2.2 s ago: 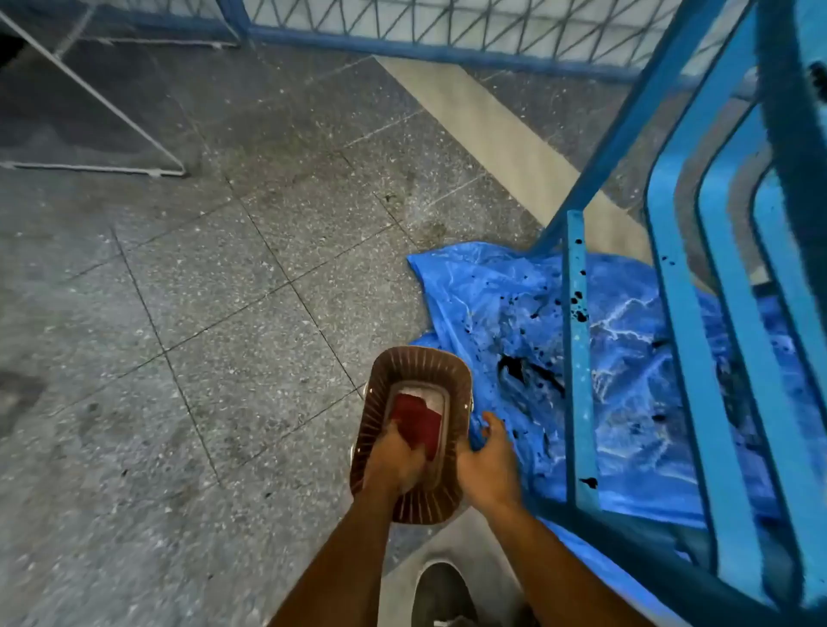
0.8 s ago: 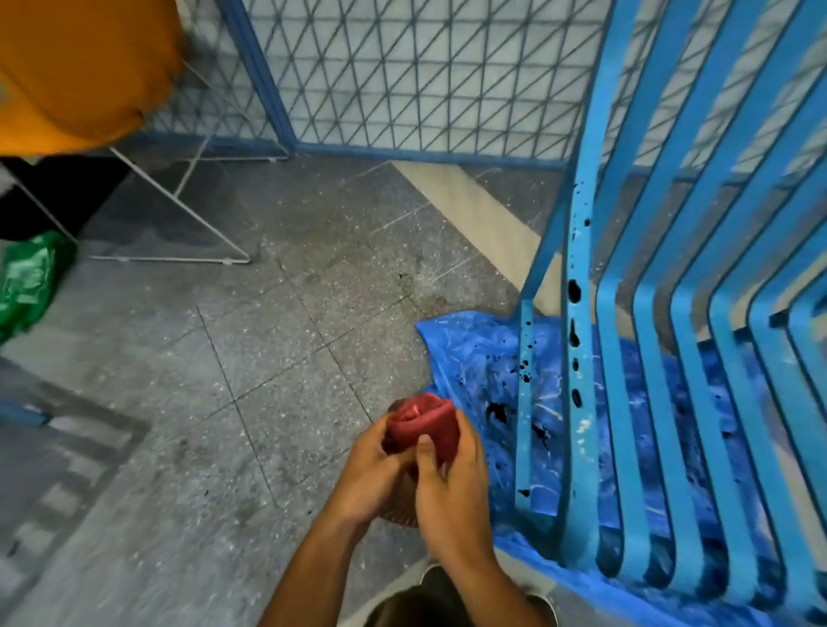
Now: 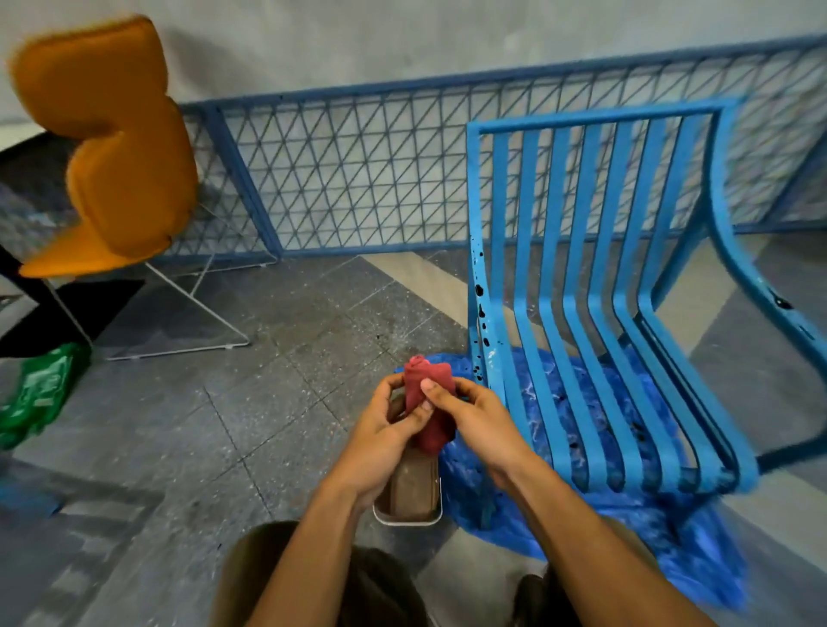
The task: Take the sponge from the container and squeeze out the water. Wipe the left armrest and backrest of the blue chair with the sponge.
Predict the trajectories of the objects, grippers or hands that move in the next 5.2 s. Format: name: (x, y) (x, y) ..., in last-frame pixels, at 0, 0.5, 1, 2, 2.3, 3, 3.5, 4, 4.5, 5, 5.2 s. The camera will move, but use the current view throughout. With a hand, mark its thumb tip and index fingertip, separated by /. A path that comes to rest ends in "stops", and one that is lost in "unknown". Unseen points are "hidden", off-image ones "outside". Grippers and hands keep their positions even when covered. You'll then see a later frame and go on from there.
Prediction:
red sponge cloth: (429, 401) (405, 385) (437, 359) (478, 333) (478, 354) (485, 340) (481, 353) (483, 360) (481, 355) (487, 387) (488, 401)
left hand: (431, 409)/(424, 382) (413, 390)/(404, 372) (439, 375)/(434, 353) (465, 342)/(477, 326) (461, 363)/(478, 345) (474, 344)/(479, 343) (465, 362)/(481, 349) (473, 365)/(483, 355) (473, 363)/(482, 352) (482, 390)/(492, 376) (478, 408)/(491, 392)
right hand: (424, 386)/(419, 387) (431, 392)/(433, 382) (534, 328)/(525, 320) (532, 358)/(537, 338) (537, 375)/(536, 336) (543, 379)/(536, 332) (542, 378)/(535, 332) (543, 378)/(536, 332) (542, 379)/(535, 332) (540, 379)/(535, 328) (533, 379)/(531, 344)

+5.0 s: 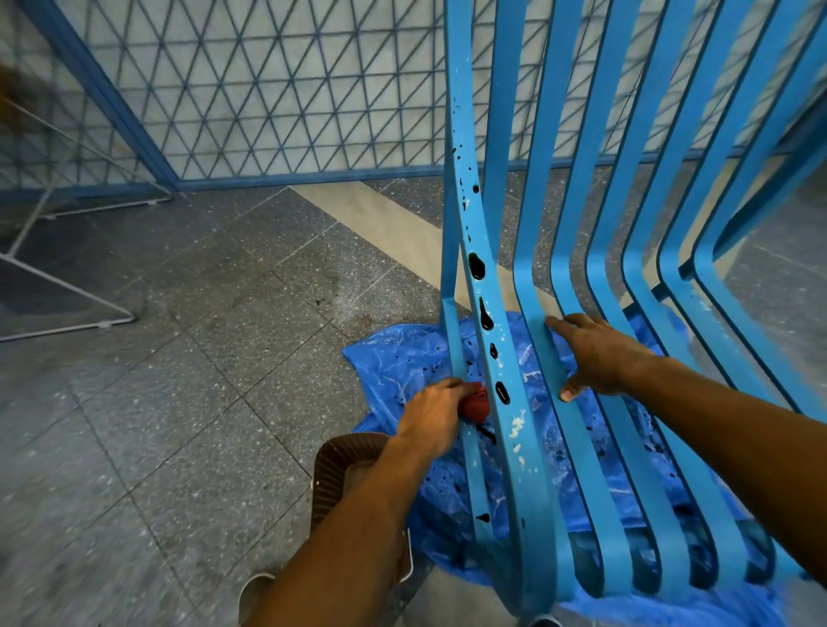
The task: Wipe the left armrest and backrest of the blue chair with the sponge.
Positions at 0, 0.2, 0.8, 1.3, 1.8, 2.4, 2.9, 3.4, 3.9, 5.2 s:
red sponge cloth: (473, 405) (476, 429) (483, 438) (488, 503) (486, 515) (483, 520) (468, 436) (471, 415) (472, 468) (486, 621)
left hand: (466, 410)/(480, 387) (461, 442)/(480, 414) (463, 449)/(480, 421) (456, 511)/(494, 475) (482, 526)/(491, 495) (497, 542)/(500, 512) (467, 458)/(470, 430) (468, 429)/(466, 405) (470, 473)/(478, 450) outside/(506, 614)
right hand: (563, 403)/(550, 313) (556, 409)/(546, 343) (581, 502)/(552, 376) (600, 540)/(557, 378) (597, 540)/(556, 375) (595, 537)/(554, 375) (596, 534)/(554, 375) (596, 537)/(553, 374) (594, 532)/(553, 373) (645, 585)/(544, 600)

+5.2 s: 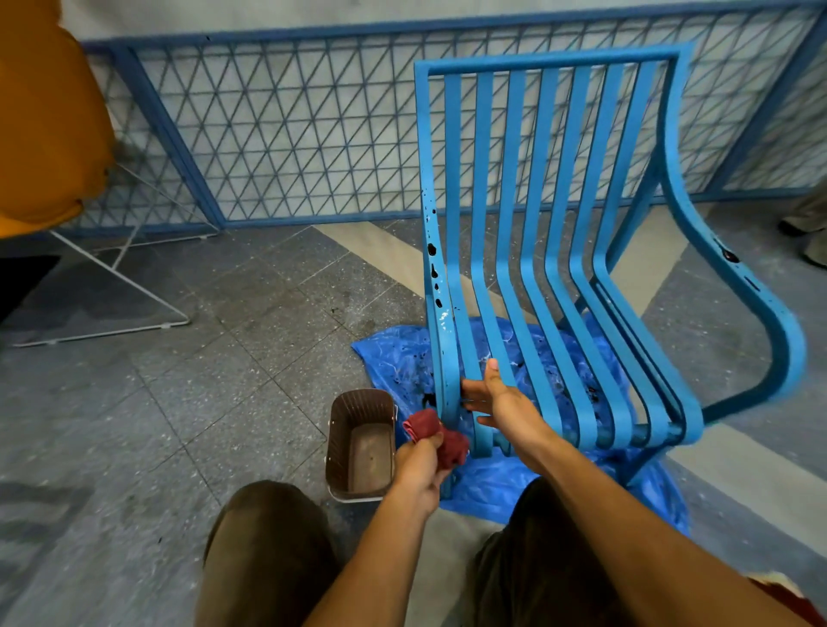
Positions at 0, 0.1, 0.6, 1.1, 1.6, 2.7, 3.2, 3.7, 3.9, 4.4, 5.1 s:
red sponge cloth: (435, 437) (438, 436) (415, 357) (455, 368) (458, 347) (464, 430) (425, 484) (448, 502) (450, 491) (459, 495) (445, 467)
left hand: (443, 442)/(448, 436) (447, 439)/(450, 434) (427, 372)/(417, 353) (421, 390)/(453, 348) (423, 366)/(454, 325) (433, 452)/(458, 409) (433, 485)/(427, 482) (454, 504)/(457, 502) (457, 490)/(467, 482) (455, 492)/(454, 488) (452, 471)/(444, 464)
right hand: (489, 361)/(453, 384) (490, 363)/(457, 388) (506, 348)/(461, 379) (516, 345)/(461, 379) (521, 345)/(467, 379) (515, 363)/(469, 392) (495, 355)/(461, 386) (481, 338)/(460, 402) (479, 330)/(460, 399) (499, 323)/(474, 390) (500, 348)/(462, 385)

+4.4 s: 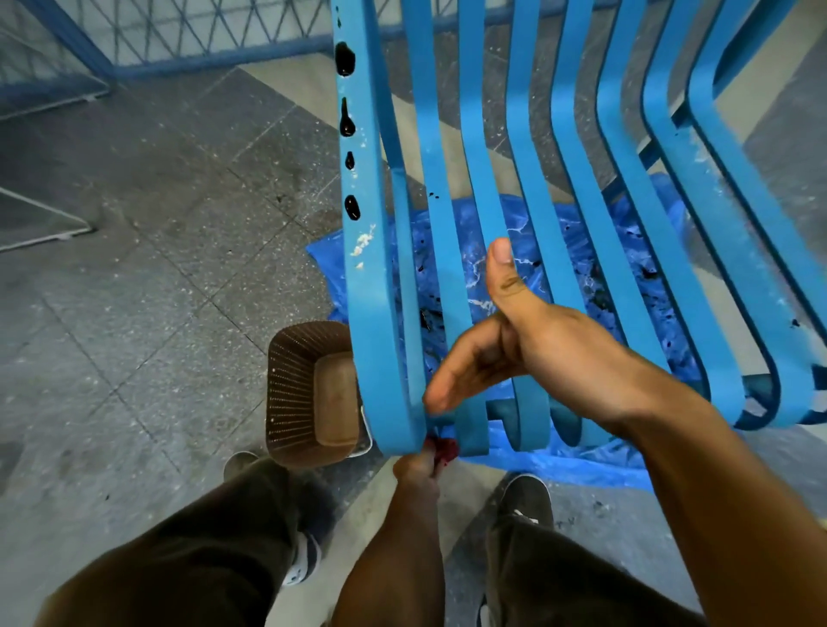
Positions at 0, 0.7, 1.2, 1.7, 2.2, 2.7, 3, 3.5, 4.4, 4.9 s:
red sponge cloth: (443, 451) (416, 444) (405, 452) (398, 428) (369, 483) (307, 456) (148, 206) (384, 185) (384, 241) (384, 253)
left hand: (438, 447)/(436, 443) (426, 451)/(416, 436) (419, 458)/(408, 444) (407, 447)/(408, 427) (389, 501)/(383, 475) (327, 463)/(317, 441) (185, 274)/(131, 188) (311, 193)/(384, 105) (300, 251)/(383, 168) (305, 271)/(381, 183)
right hand: (496, 246)/(438, 399) (496, 323)/(407, 401) (481, 342)/(402, 423) (482, 343)/(404, 417) (468, 351)/(396, 419) (484, 327)/(396, 399) (413, 286)/(401, 307) (361, 372)/(392, 336) (371, 396)/(392, 348) (371, 403)/(385, 351)

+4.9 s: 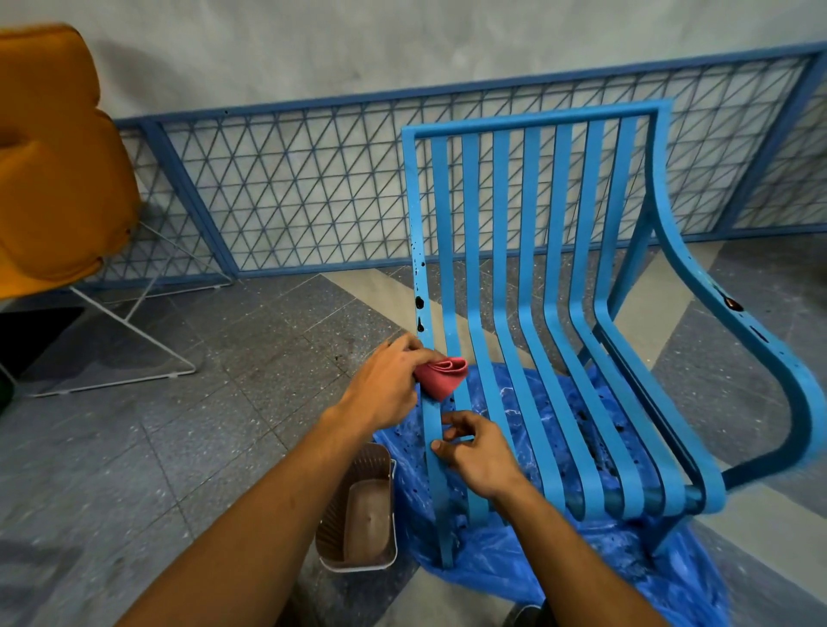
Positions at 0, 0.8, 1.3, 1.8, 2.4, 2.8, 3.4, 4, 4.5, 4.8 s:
red sponge cloth: (441, 376) (426, 348) (446, 356) (461, 388) (450, 395) (433, 390) (427, 307) (426, 331) (431, 322) (438, 333)
left hand: (409, 381)/(441, 351) (425, 364)/(421, 345) (430, 377)/(438, 340) (450, 384)/(465, 363) (413, 413)/(454, 378) (408, 402)/(430, 374) (411, 324)/(417, 306) (412, 348)/(429, 317) (418, 381)/(422, 363) (420, 378)/(423, 362)
right hand: (431, 441)/(438, 420) (442, 447)/(444, 428) (443, 446)/(444, 427) (469, 468)/(457, 442) (496, 427)/(485, 404) (444, 389)/(447, 369) (437, 315)/(438, 291) (437, 341)/(440, 319) (429, 336)/(436, 342) (438, 338)/(437, 347)

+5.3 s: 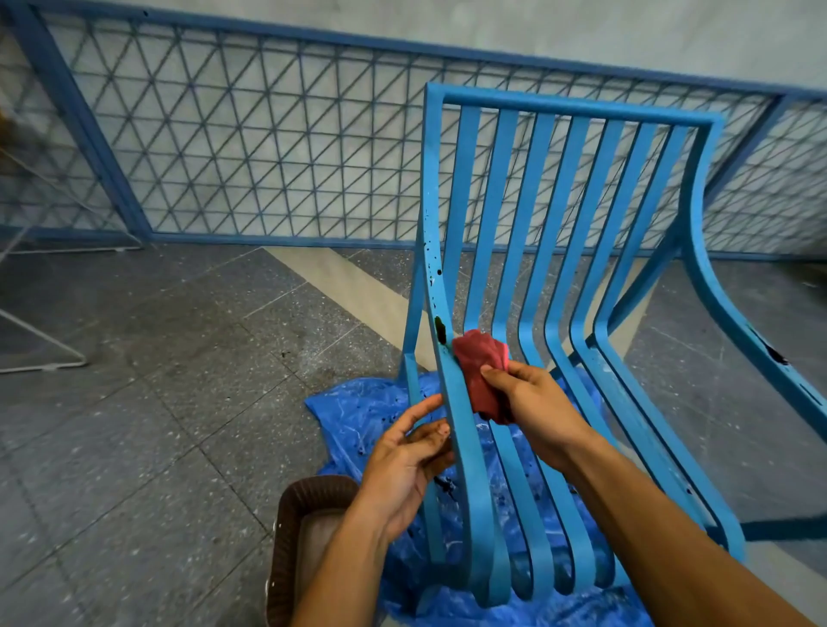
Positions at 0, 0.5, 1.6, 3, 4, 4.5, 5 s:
red sponge cloth: (483, 370) (472, 368) (485, 396) (464, 349) (455, 361) (463, 301) (471, 351)
left hand: (448, 438)/(446, 401) (446, 434)/(445, 399) (491, 393)/(473, 356) (458, 340)/(455, 327) (457, 362)/(444, 336) (464, 294)/(455, 277) (480, 359)/(470, 327)
right hand: (484, 371)/(470, 376) (470, 373)/(460, 369) (530, 337)/(499, 343) (524, 351)/(485, 359) (540, 386)/(509, 380) (556, 385)/(506, 386) (577, 389)/(521, 394)

